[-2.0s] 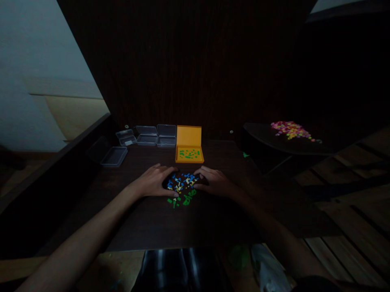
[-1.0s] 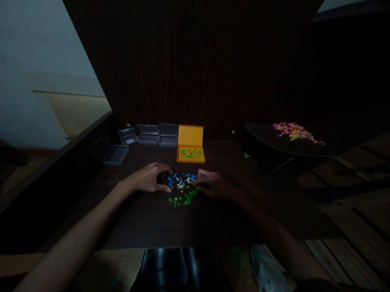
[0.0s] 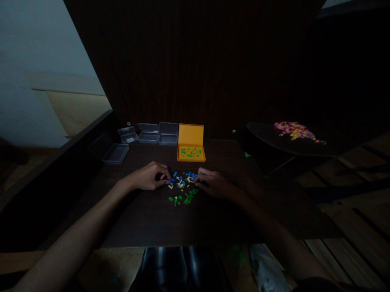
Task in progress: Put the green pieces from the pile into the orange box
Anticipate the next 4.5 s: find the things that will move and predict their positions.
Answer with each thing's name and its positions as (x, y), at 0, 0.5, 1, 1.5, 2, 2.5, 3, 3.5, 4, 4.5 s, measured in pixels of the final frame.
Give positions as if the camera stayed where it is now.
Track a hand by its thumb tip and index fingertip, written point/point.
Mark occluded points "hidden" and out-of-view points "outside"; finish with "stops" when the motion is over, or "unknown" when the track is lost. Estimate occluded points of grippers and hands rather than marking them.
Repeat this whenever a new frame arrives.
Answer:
left hand: (169, 182)/(169, 183) (168, 179)/(169, 181) (165, 177)/(168, 178) (168, 176)/(169, 177) (167, 179)/(167, 179) (168, 178)/(168, 178) (169, 175)/(168, 175) (169, 174)/(172, 174) (169, 173)/(170, 174) (167, 174)/(168, 176)
right hand: (196, 185)/(195, 185) (195, 183)/(195, 185) (194, 185)/(194, 186) (195, 185)/(194, 186) (195, 185)/(195, 186) (195, 185)/(195, 186) (196, 184)/(195, 185) (198, 178)/(196, 179) (198, 178)/(197, 178) (200, 178)/(193, 174)

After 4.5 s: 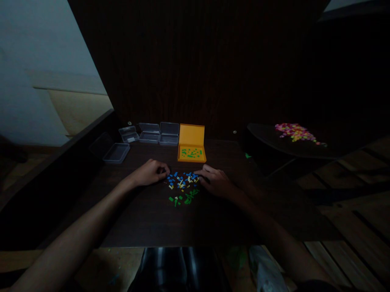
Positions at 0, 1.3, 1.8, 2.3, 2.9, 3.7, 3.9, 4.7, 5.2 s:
left hand: (167, 174)/(168, 176) (168, 175)/(169, 176) (166, 167)/(165, 170) (164, 177)/(165, 177) (165, 176)/(166, 179) (169, 191)/(170, 181) (171, 187)/(170, 180) (178, 196)/(178, 172) (184, 192)/(182, 171)

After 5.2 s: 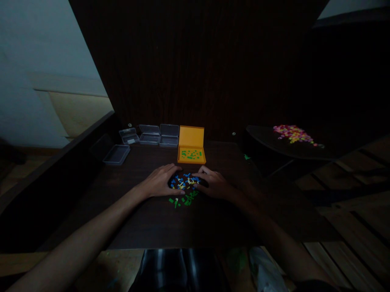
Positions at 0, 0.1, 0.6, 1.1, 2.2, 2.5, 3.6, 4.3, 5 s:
small green piece: hidden hidden hidden hidden hidden hidden (195, 195) (202, 173) (200, 156)
small green piece: hidden hidden hidden hidden hidden hidden (187, 198) (189, 195) (181, 175)
left hand: (184, 193)/(182, 172) (183, 191)/(182, 172) (187, 192)/(184, 167) (188, 188)/(186, 169) (176, 187)/(179, 167) (176, 173)/(180, 166) (186, 199)/(188, 202) (189, 197)/(189, 199) (182, 176)/(182, 174)
right hand: (194, 185)/(191, 176) (195, 185)/(191, 176) (192, 188)/(191, 177) (191, 185)/(189, 177) (198, 181)/(192, 176) (200, 177)/(193, 175) (198, 197)/(198, 196) (203, 175)/(204, 173) (203, 157)/(199, 157)

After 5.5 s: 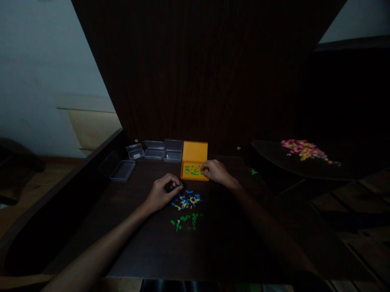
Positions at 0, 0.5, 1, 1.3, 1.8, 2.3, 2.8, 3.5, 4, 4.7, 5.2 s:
small green piece: (182, 186) (187, 171) (192, 166) (191, 167) (190, 166) (189, 166) (190, 167) hidden hidden hidden hidden
small green piece: hidden hidden hidden hidden hidden hidden hidden hidden hidden (200, 213) (204, 204)
left hand: (183, 187)/(180, 187) (188, 173)/(186, 171) (192, 166)/(192, 165) (190, 168)/(191, 168) (187, 166)/(191, 165) (186, 166)/(190, 165) (184, 168)/(191, 167) (193, 162)/(198, 162) (200, 180)/(202, 182) (190, 216)/(193, 219) (192, 215)/(194, 219)
right hand: (205, 172)/(201, 172) (205, 171)/(200, 171) (204, 173)/(202, 172) (204, 172)/(201, 171) (204, 170)/(200, 170) (205, 173)/(200, 172) (204, 168)/(197, 168) (201, 186)/(199, 187) (201, 220)/(200, 215) (201, 211)/(198, 214) (210, 205)/(203, 206)

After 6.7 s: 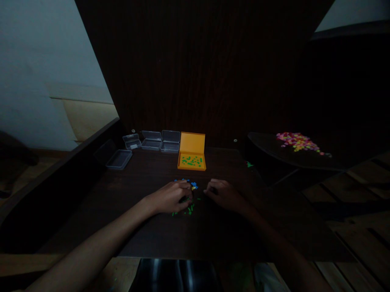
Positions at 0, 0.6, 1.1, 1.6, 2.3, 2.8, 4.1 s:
small green piece: (205, 192) (207, 191) (204, 192) (204, 193) (204, 195) (203, 196) (205, 165)
small green piece: hidden (185, 203) (188, 201) (187, 202) (190, 201) (191, 202) (191, 193)
left hand: (190, 202)/(189, 203) (186, 203)/(187, 205) (187, 202)/(187, 205) (185, 204)/(185, 205) (190, 203)/(188, 204) (190, 202)/(189, 204) (191, 193)/(188, 196)
right hand: (206, 191)/(209, 194) (209, 192)/(209, 194) (207, 193)/(205, 195) (208, 196)/(206, 196) (208, 198)/(206, 197) (207, 197)/(206, 198) (206, 165)/(205, 166)

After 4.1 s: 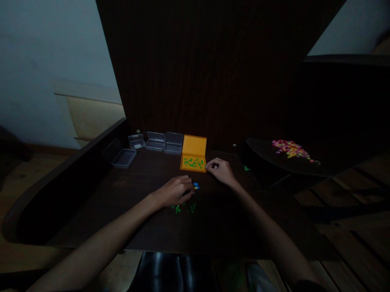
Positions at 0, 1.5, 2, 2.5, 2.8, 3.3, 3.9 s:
small green piece: (193, 192) (190, 188) (189, 166) (189, 163) (188, 163) (187, 162) hidden
left hand: (193, 193)/(191, 196) (191, 187)/(190, 190) (188, 167)/(188, 169) (187, 166)/(187, 168) (186, 164)/(186, 167) (187, 161)/(186, 163) (183, 165)/(189, 165)
right hand: (208, 167)/(206, 168) (224, 249)/(219, 245) (233, 225)/(228, 224) (204, 200)/(199, 197) (203, 200)/(199, 200) (204, 199)/(200, 201) (209, 188)/(207, 191)

